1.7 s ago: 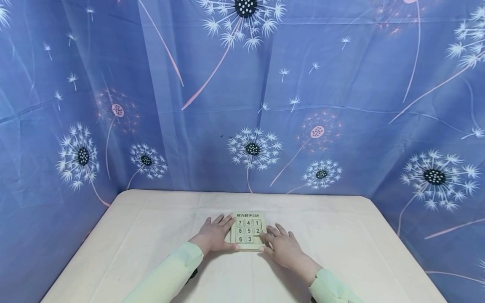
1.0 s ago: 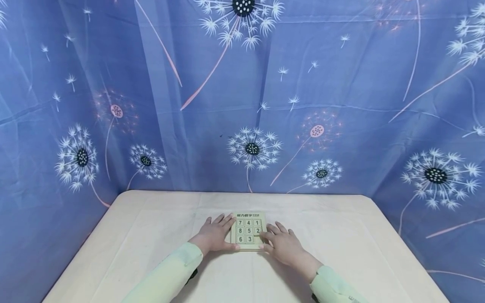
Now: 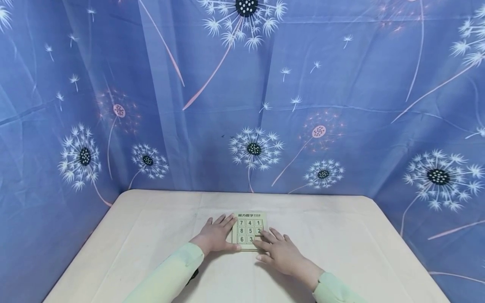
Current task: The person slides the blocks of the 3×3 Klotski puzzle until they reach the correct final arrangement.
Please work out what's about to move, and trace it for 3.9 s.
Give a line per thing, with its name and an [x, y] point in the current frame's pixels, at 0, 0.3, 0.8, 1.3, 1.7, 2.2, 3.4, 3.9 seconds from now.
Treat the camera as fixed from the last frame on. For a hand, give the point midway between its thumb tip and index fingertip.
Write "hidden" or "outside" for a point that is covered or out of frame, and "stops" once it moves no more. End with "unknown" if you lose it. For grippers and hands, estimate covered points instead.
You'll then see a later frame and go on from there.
right hand: [258, 249] [259, 249] [261, 250] [264, 250] [268, 250] [269, 251] [252, 249] [250, 251]

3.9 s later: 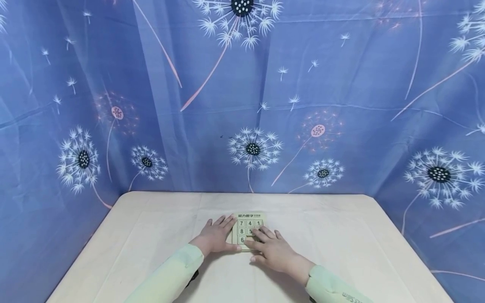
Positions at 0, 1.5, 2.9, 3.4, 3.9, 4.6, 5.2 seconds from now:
right hand: [250, 252] [259, 252] [251, 241] [247, 241] [248, 243] [248, 245] [248, 249]

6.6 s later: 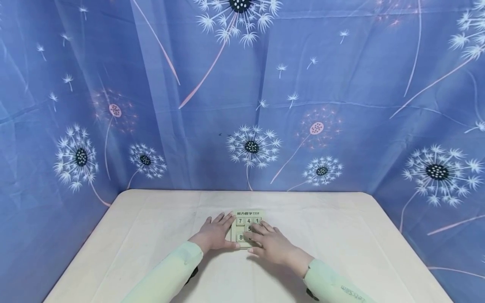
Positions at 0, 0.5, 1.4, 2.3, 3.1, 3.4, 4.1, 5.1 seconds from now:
right hand: [248, 241] [247, 232] [246, 232] [246, 236] [246, 237] [246, 238] [248, 240] [254, 229]

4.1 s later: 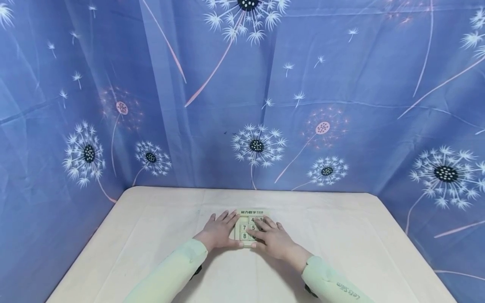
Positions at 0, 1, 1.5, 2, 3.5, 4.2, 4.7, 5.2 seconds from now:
right hand: [252, 238] [258, 228] [257, 229] [256, 227] [252, 226] [268, 226] stops

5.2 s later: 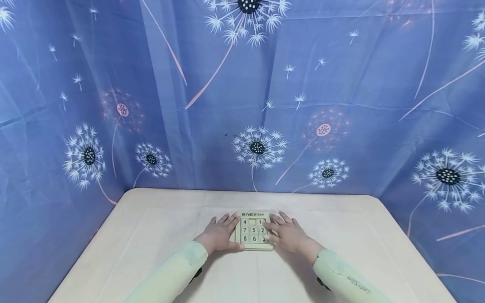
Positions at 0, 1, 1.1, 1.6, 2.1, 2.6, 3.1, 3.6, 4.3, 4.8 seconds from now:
right hand: [267, 230] [260, 231] [260, 231] [259, 231] [259, 230] [264, 234] [267, 240] [266, 241] [265, 238] [265, 236]

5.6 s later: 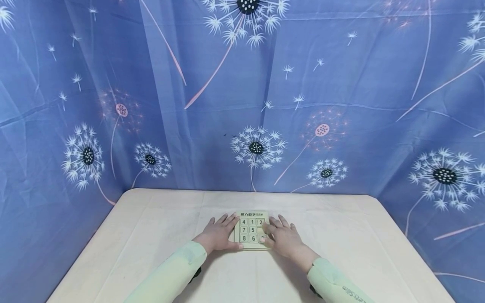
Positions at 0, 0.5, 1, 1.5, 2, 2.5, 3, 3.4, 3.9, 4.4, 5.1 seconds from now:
right hand: [264, 232] [265, 231] [270, 244] [266, 248] [266, 246] [266, 245] [266, 242] [265, 241] [266, 241] [263, 243] [263, 248]

